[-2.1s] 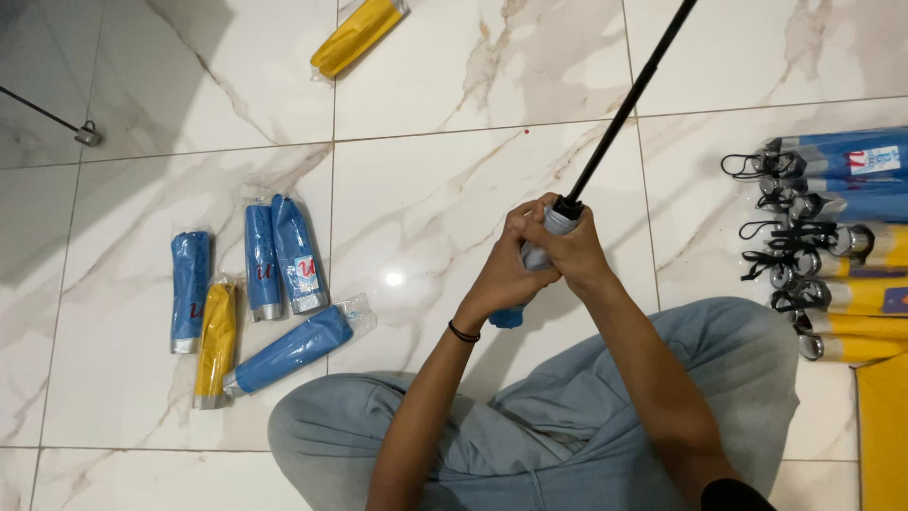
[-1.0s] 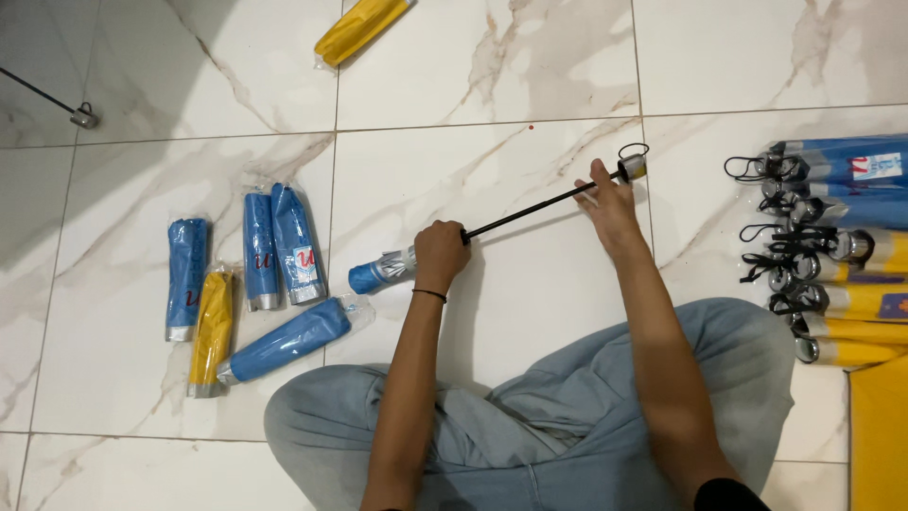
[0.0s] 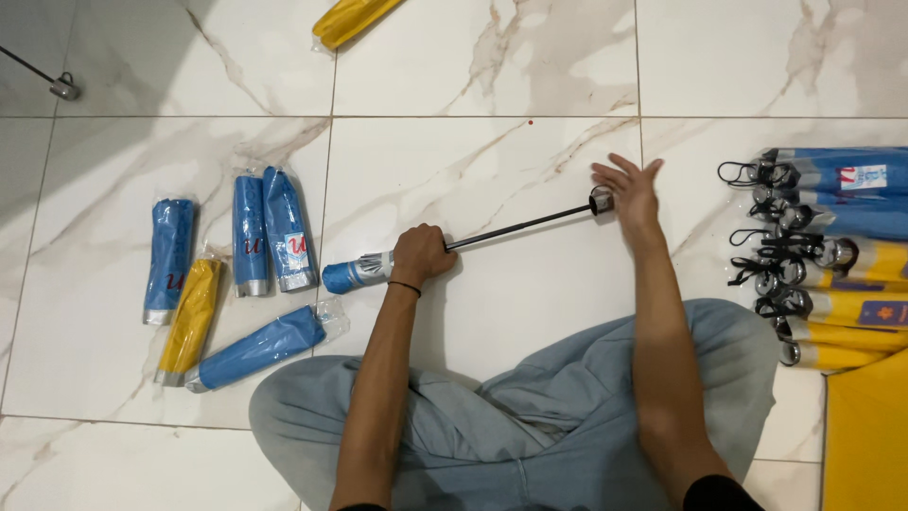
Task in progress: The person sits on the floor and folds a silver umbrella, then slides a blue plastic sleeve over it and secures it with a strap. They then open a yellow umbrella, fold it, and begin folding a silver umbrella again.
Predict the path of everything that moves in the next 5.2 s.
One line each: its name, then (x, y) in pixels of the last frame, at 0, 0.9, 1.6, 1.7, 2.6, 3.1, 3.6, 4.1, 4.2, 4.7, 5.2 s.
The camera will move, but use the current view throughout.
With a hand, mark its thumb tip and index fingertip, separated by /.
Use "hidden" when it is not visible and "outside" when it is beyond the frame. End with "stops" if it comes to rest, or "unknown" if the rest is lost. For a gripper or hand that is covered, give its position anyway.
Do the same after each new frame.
blue and silver folding umbrella: (411, 258) (422, 259) (441, 259) (437, 256) (443, 253) (448, 247) (446, 247) (447, 247) (449, 246) (448, 246) (471, 233)
left hand: (449, 257)/(435, 256) (465, 252)/(451, 251) (483, 254)/(469, 253) (480, 252)/(466, 250) (487, 262)/(481, 228) (483, 252)/(472, 237) (481, 250)/(472, 235) (482, 251)/(473, 235) (482, 250)/(474, 234) (486, 250)/(475, 234) (492, 250)/(478, 209)
right hand: (663, 160)/(609, 154) (608, 181)/(566, 158) (615, 185)/(564, 158) (654, 180)/(600, 150) (509, 249)/(504, 222) (511, 243)/(508, 216) (499, 234)/(498, 228) (508, 229)/(506, 226) (506, 224)/(505, 226) (498, 230)/(501, 231) (523, 199)/(521, 222)

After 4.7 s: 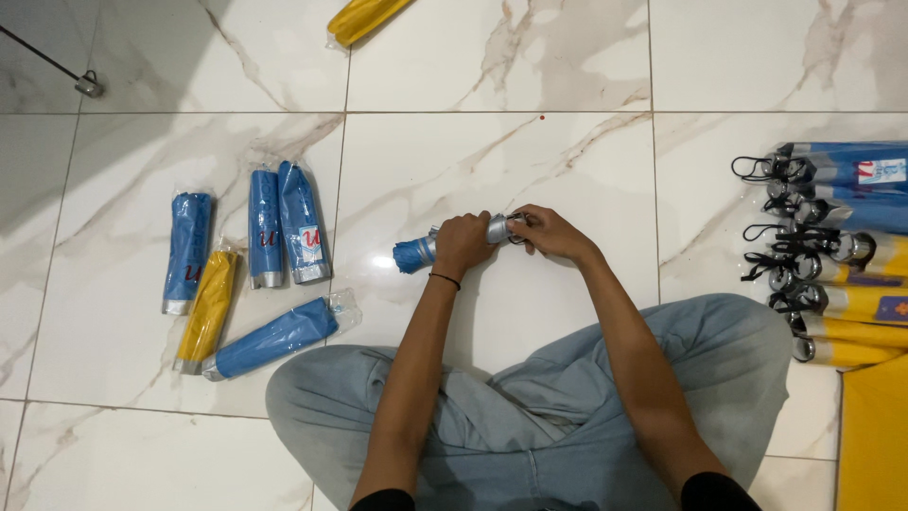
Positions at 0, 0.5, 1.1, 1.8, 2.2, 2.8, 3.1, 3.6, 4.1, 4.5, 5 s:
blue and silver folding umbrella: (457, 240) (480, 227) (478, 141) (472, 177) (475, 202) (480, 199) (476, 202) (486, 205) stops
left hand: (494, 244)/(483, 228) (500, 243)/(486, 203) (459, 167)/(456, 169) (476, 174)/(483, 166) (507, 193)/(490, 167) (497, 166)/(502, 174) (490, 168)/(498, 181) (509, 193)/(494, 185) (507, 189)/(472, 163) (503, 186)/(474, 159) (493, 178)/(475, 161)
right hand: (506, 223)/(509, 225) (531, 193)/(529, 216) (524, 188)/(510, 209) (503, 231)/(488, 212) (475, 258)/(486, 258) (477, 255)/(491, 261) (498, 212)/(513, 200) (515, 193)/(508, 196) (510, 197)/(511, 192) (527, 193)/(529, 185) (510, 197)/(504, 190)

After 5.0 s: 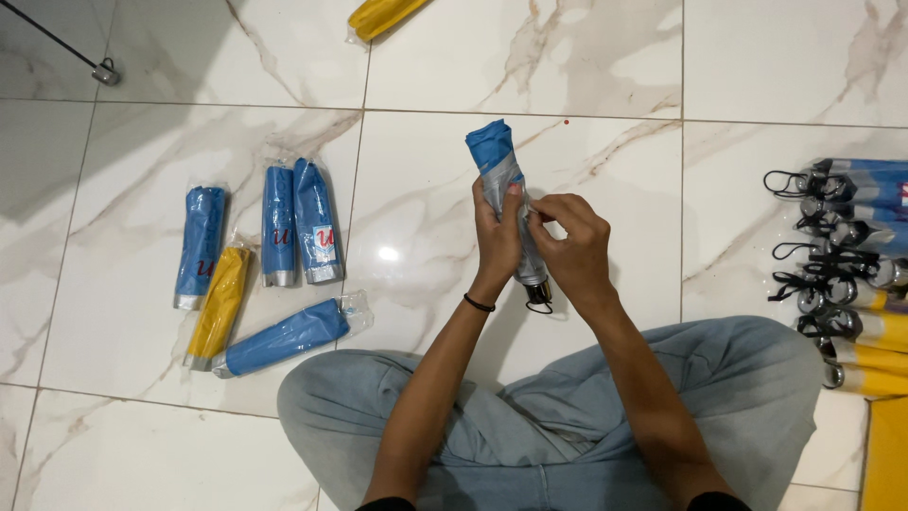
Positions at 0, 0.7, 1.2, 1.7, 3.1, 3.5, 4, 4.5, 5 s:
blue and silver folding umbrella: (511, 210) (504, 203) (500, 200) (507, 194) (499, 220) (493, 221) (499, 233) (487, 236) (472, 236)
left hand: (519, 187)/(500, 168) (506, 184)/(476, 166) (503, 183)/(465, 167) (508, 191)/(491, 169) (512, 173)/(493, 163) (497, 173)/(485, 176) (492, 175)/(484, 168) (450, 165)/(448, 175) (444, 171)/(412, 169)
right hand: (537, 209)/(532, 202) (525, 209)/(521, 204) (515, 215)/(512, 207) (506, 215)/(514, 200) (506, 232)/(517, 201) (488, 272)/(505, 217) (494, 268)/(504, 266) (484, 275)/(493, 227) (451, 238)/(471, 220)

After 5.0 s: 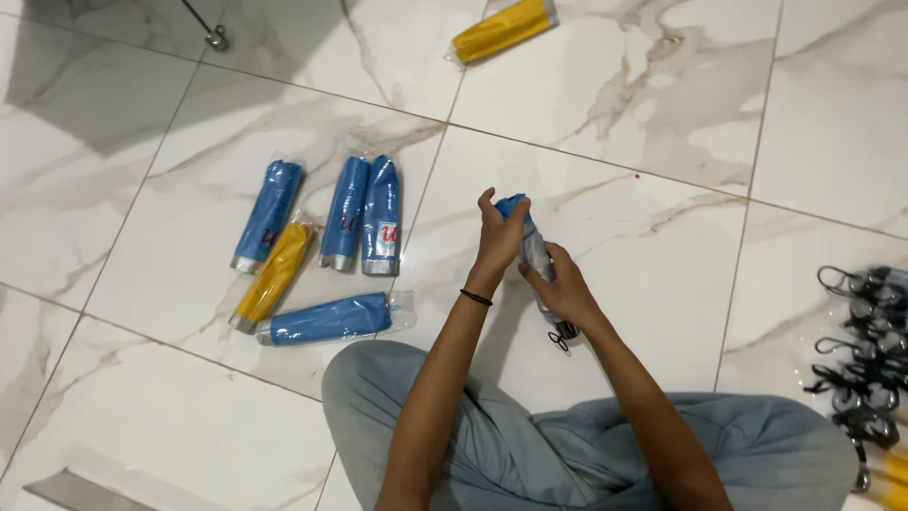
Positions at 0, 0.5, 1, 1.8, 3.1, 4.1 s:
blue and silver folding umbrella: (536, 264) (455, 234) (464, 234) (614, 287) stops
blue umbrella sleeve in clear plastic: (382, 216) (375, 208) (396, 216) (549, 255) (532, 230) (532, 239)
left hand: (529, 200)/(491, 190) (416, 229)/(373, 203) (418, 230)/(383, 217) (556, 232)/(570, 246) (511, 208)/(497, 227) (521, 199)/(489, 226)
right hand: (518, 262)/(534, 249) (441, 238)/(463, 219) (454, 235)/(474, 224) (599, 293)/(621, 278) (586, 278)/(587, 280) (604, 271)/(595, 276)

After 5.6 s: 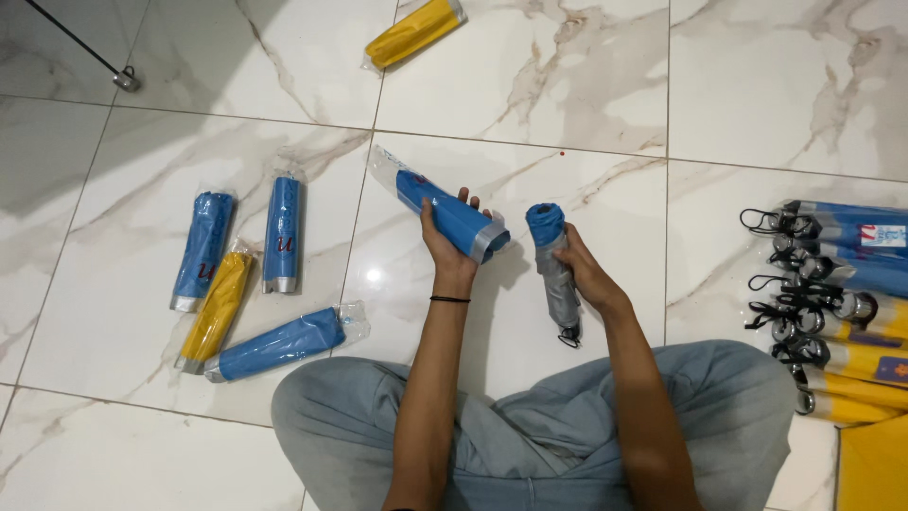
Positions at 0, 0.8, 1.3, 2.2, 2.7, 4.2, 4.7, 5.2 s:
blue and silver folding umbrella: (556, 270) (542, 269) (539, 277) (535, 283) (539, 297) (523, 272) (520, 267) (503, 250)
blue umbrella sleeve in clear plastic: (448, 214) (454, 208) (443, 210) (444, 207) (455, 193) (448, 193) (451, 188) (425, 188)
left hand: (426, 196)/(447, 195) (458, 200)/(474, 193) (447, 204)/(466, 195) (444, 206)/(473, 192) (495, 204)/(464, 197) (476, 196)/(452, 198) (476, 198)/(476, 196) (468, 198)/(464, 199)
right hand: (553, 247)/(546, 224) (514, 269)/(512, 237) (511, 268)/(509, 248) (509, 266)/(514, 251) (520, 247)/(508, 258) (519, 270)/(515, 277) (531, 277)/(525, 275) (526, 295)/(528, 252)

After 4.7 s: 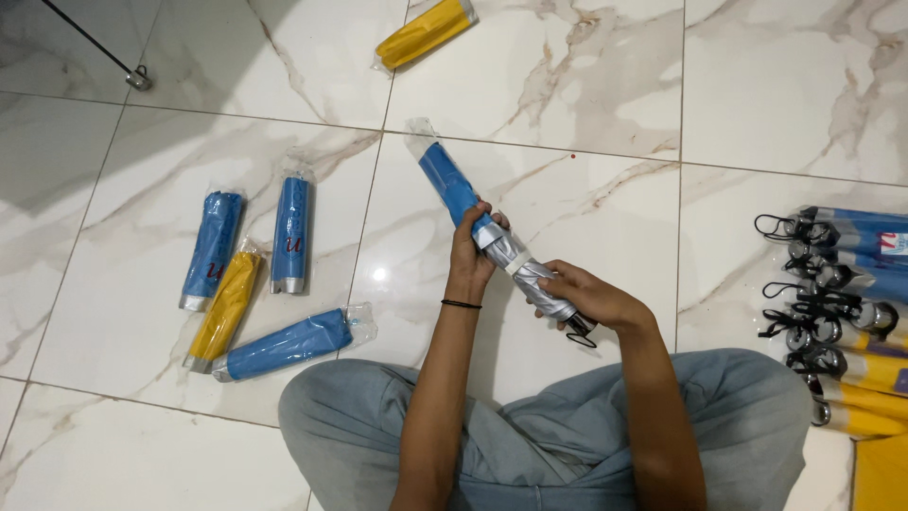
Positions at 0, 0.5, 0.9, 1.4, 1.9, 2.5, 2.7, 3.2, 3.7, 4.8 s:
blue and silver folding umbrella: (528, 273) (511, 255) (505, 251) (500, 245) (485, 233) (483, 232) (480, 229) (478, 229) (468, 221) (476, 218)
blue umbrella sleeve in clear plastic: (458, 192) (433, 191) (430, 193) (427, 197) (434, 197) (431, 198) (430, 197) (430, 198) (432, 199) (445, 196)
left hand: (483, 201)/(483, 200) (476, 202)/(472, 202) (468, 199)/(463, 200) (471, 199)/(463, 198) (479, 201)/(471, 198) (478, 200)/(479, 208) (478, 199)/(480, 208) (478, 199)/(481, 210) (482, 199)/(485, 208) (500, 202)/(498, 211)
right hand: (538, 282)/(532, 280) (533, 301)/(535, 257) (528, 294)/(527, 263) (530, 284)/(541, 250) (533, 259)/(536, 247) (530, 282)/(544, 241) (531, 264)/(544, 236) (526, 273)/(536, 249) (522, 258)/(528, 264) (527, 254)/(529, 261)

